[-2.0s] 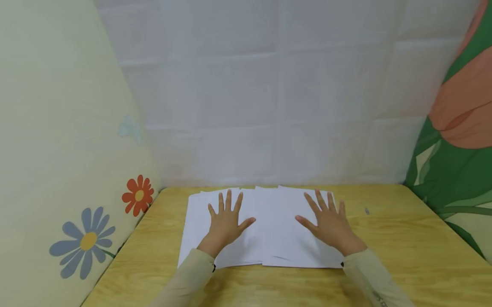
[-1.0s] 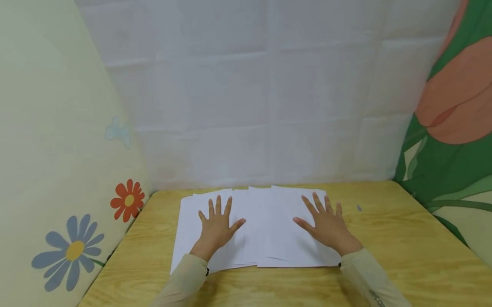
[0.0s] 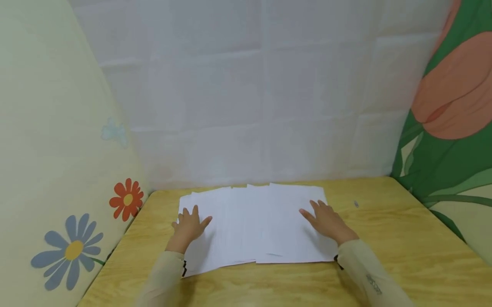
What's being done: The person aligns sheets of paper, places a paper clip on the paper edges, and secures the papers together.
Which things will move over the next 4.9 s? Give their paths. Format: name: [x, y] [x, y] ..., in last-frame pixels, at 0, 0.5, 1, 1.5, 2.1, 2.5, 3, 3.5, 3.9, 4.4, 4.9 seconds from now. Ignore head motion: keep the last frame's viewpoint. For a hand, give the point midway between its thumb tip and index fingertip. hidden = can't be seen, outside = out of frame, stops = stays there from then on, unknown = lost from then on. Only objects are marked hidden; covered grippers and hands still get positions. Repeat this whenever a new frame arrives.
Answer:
left hand: [203, 214] [188, 220] [183, 219] [183, 219] [181, 215] [184, 215] [188, 215] [190, 213] [194, 212] [200, 211] [202, 209]
right hand: [310, 208] [319, 211] [327, 212] [331, 211] [332, 212] [331, 211] [329, 210] [327, 210] [325, 210] stops

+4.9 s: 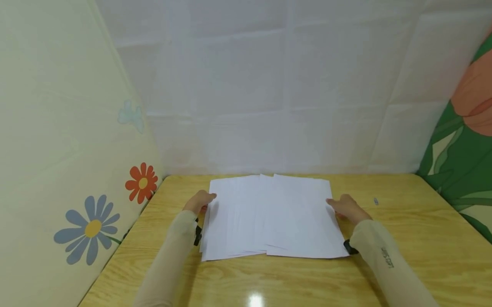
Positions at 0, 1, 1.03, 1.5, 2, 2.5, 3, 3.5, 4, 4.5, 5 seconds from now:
left hand: [213, 198] [219, 198] [219, 198] [224, 198] [227, 197] [229, 197] [230, 199] [230, 200] [235, 201] [238, 202] [242, 202]
right hand: [337, 209] [333, 208] [333, 208] [330, 208] [329, 208] [326, 208] [324, 208] [321, 208] [322, 209] [321, 209] [317, 208]

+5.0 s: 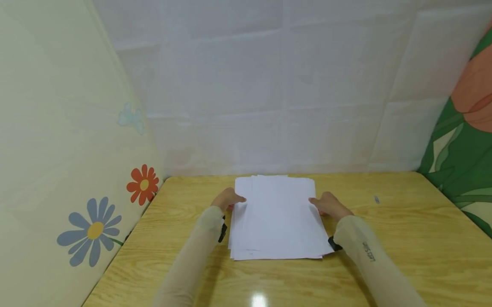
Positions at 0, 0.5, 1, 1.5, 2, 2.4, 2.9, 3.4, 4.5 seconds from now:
left hand: [243, 202] [245, 202] [245, 200] [248, 200] [251, 199] stops

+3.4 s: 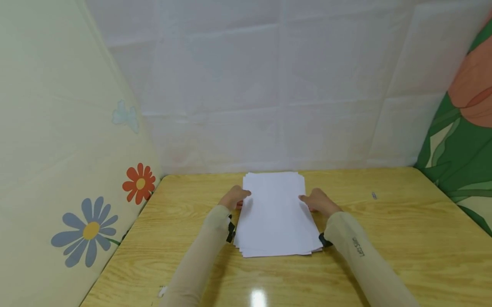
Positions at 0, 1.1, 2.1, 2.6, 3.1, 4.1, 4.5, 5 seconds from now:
stack of white paper sheets: [276, 212] [276, 212] [276, 211] [276, 209] [277, 202] [279, 183] [282, 168] [284, 169]
left hand: [250, 193] [249, 194] [248, 195] [249, 197] [249, 194] [248, 177] [249, 171] [252, 171]
right hand: [307, 204] [307, 205] [308, 205] [310, 208] [311, 207] [311, 178] [319, 171] [322, 176]

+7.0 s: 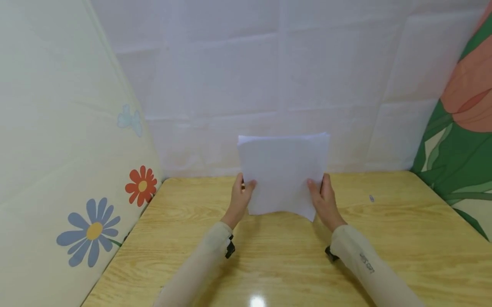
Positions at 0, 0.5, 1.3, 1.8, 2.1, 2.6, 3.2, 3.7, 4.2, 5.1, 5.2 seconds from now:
stack of white paper sheets: [282, 177] [282, 176] [284, 175] [284, 175] [283, 176] [285, 177] [286, 177] [286, 177] [286, 180] [282, 205] [282, 206]
left hand: [256, 179] [247, 159] [252, 156] [252, 159] [251, 159] [248, 143] [250, 149] [253, 164] [252, 162] [251, 176] [251, 176]
right hand: [316, 176] [325, 145] [321, 140] [317, 149] [316, 150] [327, 136] [321, 150] [317, 162] [317, 159] [309, 176] [309, 177]

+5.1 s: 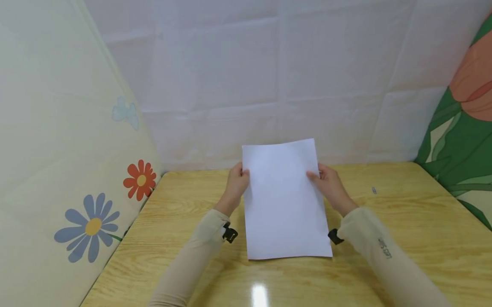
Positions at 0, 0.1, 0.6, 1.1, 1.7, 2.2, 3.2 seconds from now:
stack of white paper sheets: [284, 200] [284, 200] [285, 204] [289, 207] [291, 211] stops
right hand: [311, 170] [311, 171] [311, 173] [315, 176] [317, 180] [319, 184] [346, 179]

